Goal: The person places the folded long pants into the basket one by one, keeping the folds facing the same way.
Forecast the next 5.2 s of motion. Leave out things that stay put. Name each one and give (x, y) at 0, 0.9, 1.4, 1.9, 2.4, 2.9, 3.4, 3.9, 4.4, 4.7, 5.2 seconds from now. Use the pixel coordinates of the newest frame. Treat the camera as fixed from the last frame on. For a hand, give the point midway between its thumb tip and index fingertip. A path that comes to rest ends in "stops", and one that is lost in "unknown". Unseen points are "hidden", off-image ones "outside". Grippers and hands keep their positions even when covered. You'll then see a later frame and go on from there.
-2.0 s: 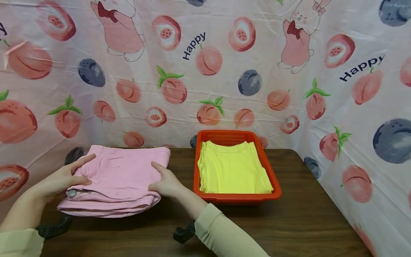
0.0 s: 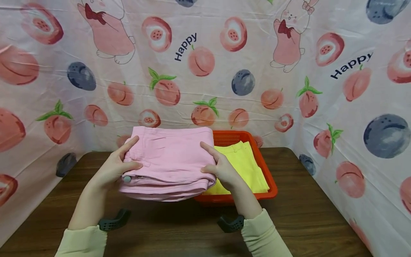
folded pink pants: (170, 160) (196, 156) (207, 154) (213, 154) (217, 153) (218, 145) (217, 148) (217, 148) (215, 146) (211, 148) (208, 150)
left hand: (135, 149) (161, 146) (170, 145) (174, 146) (174, 145) (163, 139) (158, 138) (156, 140) (166, 141) (172, 141) (167, 144)
right hand: (193, 155) (218, 150) (228, 149) (235, 148) (239, 147) (243, 142) (244, 143) (238, 143) (231, 145) (221, 149) (219, 148)

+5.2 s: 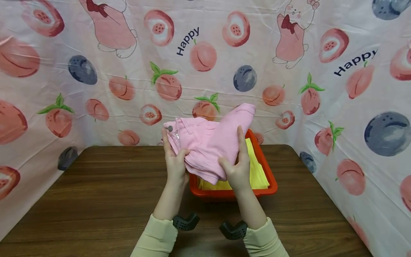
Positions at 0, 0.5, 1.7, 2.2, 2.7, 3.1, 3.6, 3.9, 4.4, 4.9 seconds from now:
folded pink pants: (211, 143) (207, 148) (207, 158) (208, 160) (209, 161) (216, 162) (228, 160) (235, 156) (237, 155) (233, 158)
left hand: (170, 138) (162, 138) (162, 139) (170, 137) (175, 137) (180, 140) (197, 147) (203, 149) (204, 147) (201, 147)
right hand: (222, 142) (239, 136) unknown

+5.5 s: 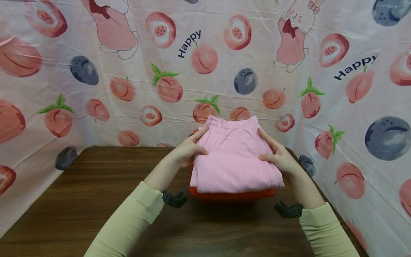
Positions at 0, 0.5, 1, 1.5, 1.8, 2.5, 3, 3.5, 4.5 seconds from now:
folded pink pants: (234, 155) (233, 151) (232, 154) (231, 159) (232, 160) (232, 161) stops
left hand: (202, 140) (203, 136) (203, 140) (202, 145) (203, 147) (205, 148) (205, 148) (212, 160) (208, 167)
right hand: (249, 142) (247, 141) (245, 144) (243, 150) (243, 152) (242, 153) (243, 153) (236, 162) (237, 172)

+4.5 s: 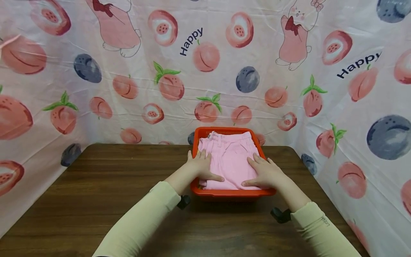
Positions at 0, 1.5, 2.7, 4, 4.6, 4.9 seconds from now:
left hand: (209, 165) (210, 154) (215, 149) stops
right hand: (238, 170) (241, 151) (228, 146) (227, 151) (226, 151) unknown

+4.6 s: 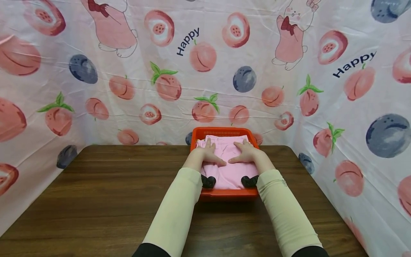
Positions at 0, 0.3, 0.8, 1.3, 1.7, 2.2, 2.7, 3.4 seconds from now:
left hand: (212, 152) (212, 152) (213, 152) (212, 151) (209, 158) (207, 166) (204, 167) (203, 168)

